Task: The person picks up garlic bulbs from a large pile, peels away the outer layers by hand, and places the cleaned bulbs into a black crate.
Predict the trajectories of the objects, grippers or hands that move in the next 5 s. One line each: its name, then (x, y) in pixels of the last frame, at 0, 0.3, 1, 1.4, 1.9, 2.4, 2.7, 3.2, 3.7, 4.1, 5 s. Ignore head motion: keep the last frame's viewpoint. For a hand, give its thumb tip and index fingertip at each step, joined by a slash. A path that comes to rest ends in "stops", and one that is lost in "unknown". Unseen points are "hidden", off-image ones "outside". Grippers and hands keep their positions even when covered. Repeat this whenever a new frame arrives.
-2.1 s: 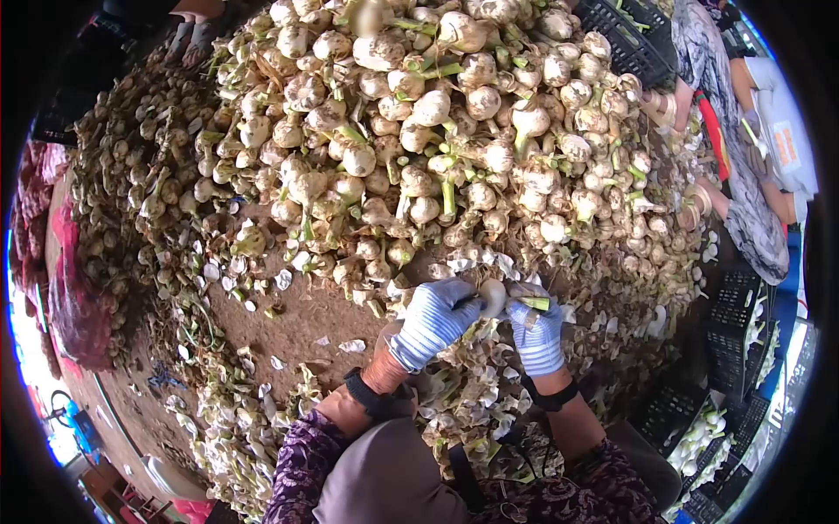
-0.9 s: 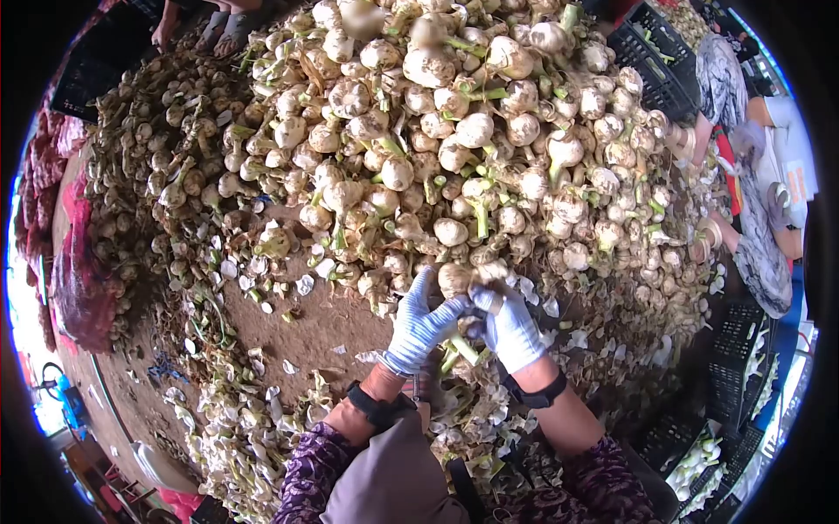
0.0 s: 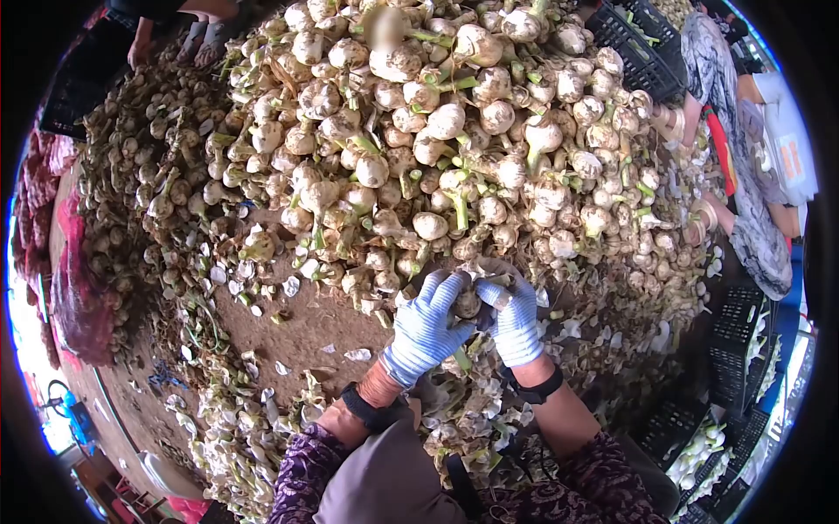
garlic bulb with green stem: (454, 348) (447, 350) (448, 350) (438, 338) (434, 344) (436, 336) (451, 345) (439, 348) (601, 384) hidden hidden
garlic bulb with green stem: (465, 301) (459, 301) (460, 302) (458, 303) (455, 308) (481, 316) (490, 307) (534, 284) (603, 351) hidden hidden
garlic bulb with green stem: (430, 225) (430, 225) (430, 225) (430, 225) (430, 225) (430, 225) (430, 225) (430, 225) (430, 225) (430, 225) (434, 289)
left hand: (465, 322)/(464, 277) (470, 325)/(457, 275) (470, 321)/(454, 280) (460, 306)/(462, 285) (454, 319)/(467, 300) (456, 305)/(461, 297) (474, 325)/(481, 319) (449, 316)/(443, 296) (516, 330)/(519, 308) (484, 401)/(493, 386) (447, 313)/(432, 268)
right hand: (481, 282)/(483, 263) (480, 292)/(476, 273) (481, 293)/(478, 269) (484, 298)/(478, 283) (486, 288)/(480, 285) (507, 305)/(499, 295) (511, 294)/(504, 288) (559, 276)/(541, 272) (612, 375)/(620, 355) (695, 392)/(700, 380) (461, 293)/(452, 288)

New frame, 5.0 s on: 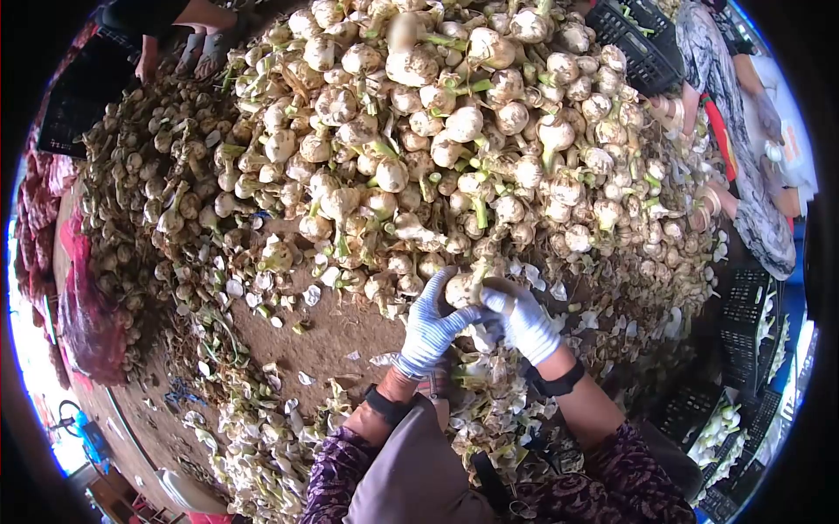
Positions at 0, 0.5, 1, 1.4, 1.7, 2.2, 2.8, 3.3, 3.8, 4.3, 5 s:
garlic bulb with green stem: (461, 290) (473, 311) (471, 312) (461, 321) (462, 309) (498, 305) (508, 285) (451, 339) (428, 353) (425, 353) (438, 344)
left hand: (478, 312)/(458, 269) (480, 322)/(475, 289) (459, 310)/(470, 283) (450, 292)/(472, 310) (454, 289)/(470, 297) (465, 303)/(458, 284) (491, 327)/(472, 314) (447, 319)/(458, 313) (438, 333)/(444, 325) (431, 332)/(440, 324) (444, 318)/(445, 306)
right hand: (490, 292)/(479, 288) (491, 294)/(488, 278) (497, 305)/(491, 277) (489, 305)/(479, 293) (501, 294)/(504, 264) (523, 282)/(516, 281) (532, 269)/(514, 267) (491, 303)/(482, 307) (434, 239)/(434, 226) (458, 275)/(450, 258) (472, 143)/(468, 115)

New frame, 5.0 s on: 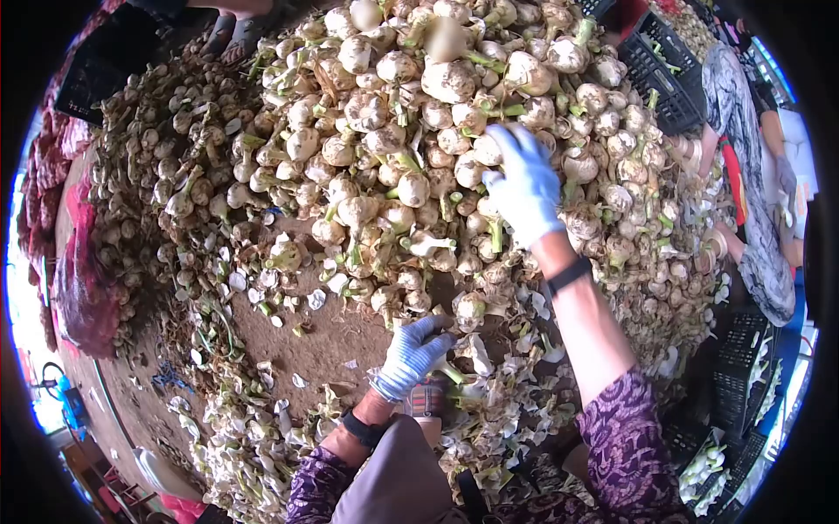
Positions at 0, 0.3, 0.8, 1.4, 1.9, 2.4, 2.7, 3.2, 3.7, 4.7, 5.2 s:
garlic bulb with green stem: (440, 363) (440, 349) (473, 367) hidden hidden hidden (473, 374) (479, 367) (495, 374) (553, 360) (727, 438)
large garlic bulb: (492, 148) (491, 226) (487, 319) (496, 328) (491, 328) (497, 327) (493, 329) (494, 332) (525, 374) (550, 396) (729, 447)
left hand: (450, 339)/(451, 327) (449, 321)/(437, 285) (497, 350)/(474, 297) (490, 347)/(510, 321) (500, 357)/(481, 309) (504, 357)/(485, 302) (504, 355)/(498, 318) (493, 340)/(504, 337) (514, 351)/(521, 345) (549, 353)/(555, 319) (491, 439)/(496, 424)
right hand: (500, 168)/(500, 139) (510, 220)/(492, 215) (530, 310)/(521, 307) (523, 317)/(509, 309) (516, 337)/(506, 317) (518, 333)/(509, 316) (516, 346)/(514, 331) (538, 325)/(534, 307) (560, 357)/(551, 348) (578, 382)/(585, 354) (728, 449)/(734, 441)

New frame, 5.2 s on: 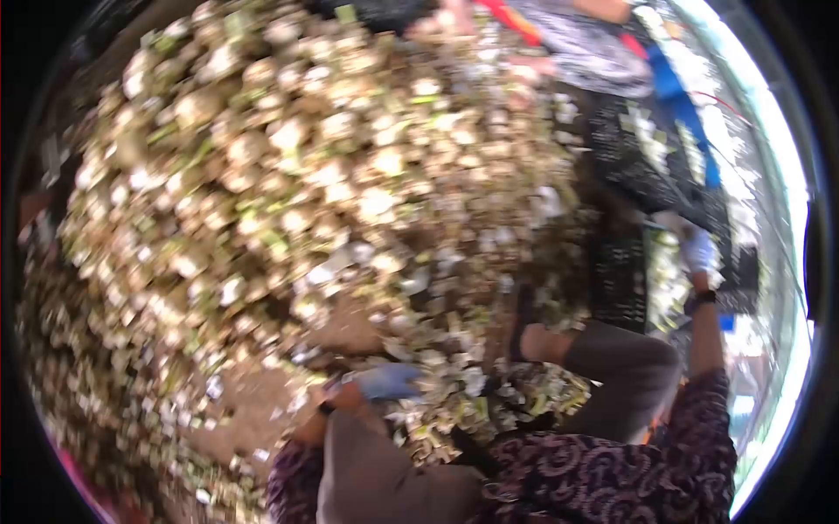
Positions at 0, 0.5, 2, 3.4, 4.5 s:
small garlic bulb: hidden (381, 262) (337, 327) (344, 303) (303, 352)
garlic bulb with green stem: (297, 219) (297, 219) (297, 219) (297, 219) (253, 229)
left hand: (418, 392)/(417, 375) (368, 340)/(367, 322) (345, 338)/(324, 312) (313, 314)/(300, 296) (302, 333)/(300, 322)
right hand: (677, 231)/(677, 219) (391, 268)/(374, 253) (349, 305)/(341, 307) (362, 277)/(355, 286) (264, 247)/(254, 246)

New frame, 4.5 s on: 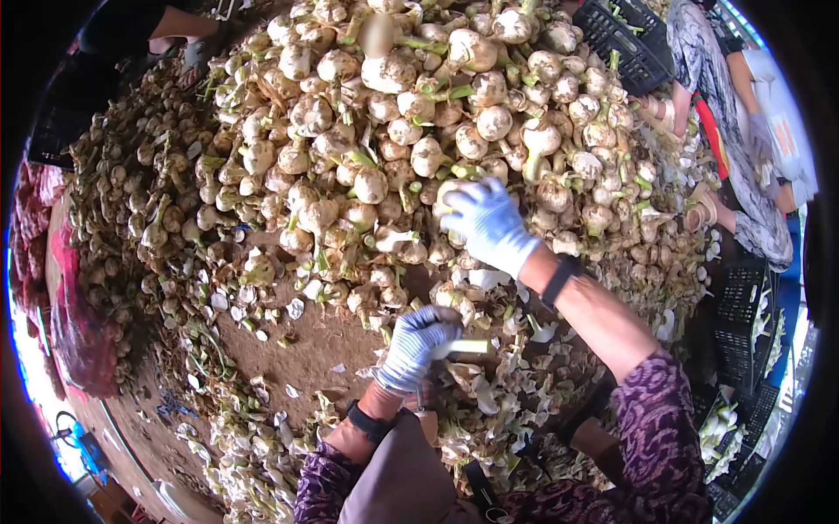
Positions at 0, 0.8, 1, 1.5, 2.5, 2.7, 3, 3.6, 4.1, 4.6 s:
small garlic bulb: (443, 346) (460, 355) (465, 358) (475, 368) (580, 460) (587, 434) (594, 405) (544, 342) (722, 428) hidden
garlic bulb with green stem: (452, 199) (483, 319) (478, 317) (487, 332) (610, 349) (635, 310) (613, 331) (595, 382) (729, 399) hidden
left hand: (456, 329)/(457, 317) (490, 338)/(478, 295) (481, 333)/(484, 300) (500, 350)/(498, 310) (610, 445)/(611, 436) (522, 394)/(508, 378) (633, 386)/(623, 376) (563, 303)/(560, 301) (433, 302)/(431, 277) (371, 290)/(342, 248)
right hand: (462, 225)/(452, 218) (504, 307)/(499, 291) (514, 318)/(508, 297) (515, 319)/(513, 293) (654, 340)/(647, 331) (681, 320)/(670, 311) (651, 337)/(647, 324) (634, 385)/(638, 347) (725, 422)/(740, 408) (709, 426)/(718, 413)

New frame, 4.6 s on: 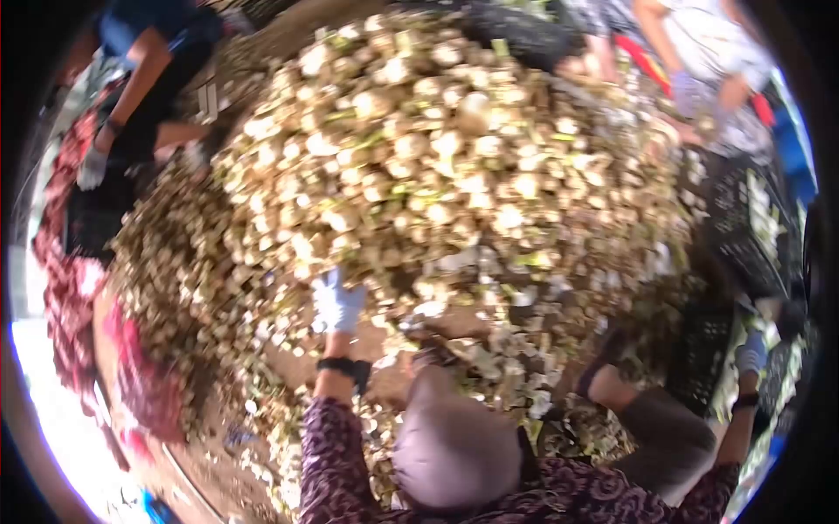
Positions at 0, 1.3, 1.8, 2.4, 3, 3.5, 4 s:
left hand: (361, 290)/(335, 265) (416, 301)/(402, 282) (429, 305)/(413, 282) (421, 301)/(415, 285) (398, 289)/(418, 291) (407, 293)/(420, 294) (413, 282)/(419, 276)
right hand: (740, 343)/(746, 325) (416, 280)/(415, 281) (421, 280)/(418, 274) (437, 288)/(435, 277) (438, 287)/(432, 281) (437, 285)/(427, 276) (437, 282)/(434, 273)

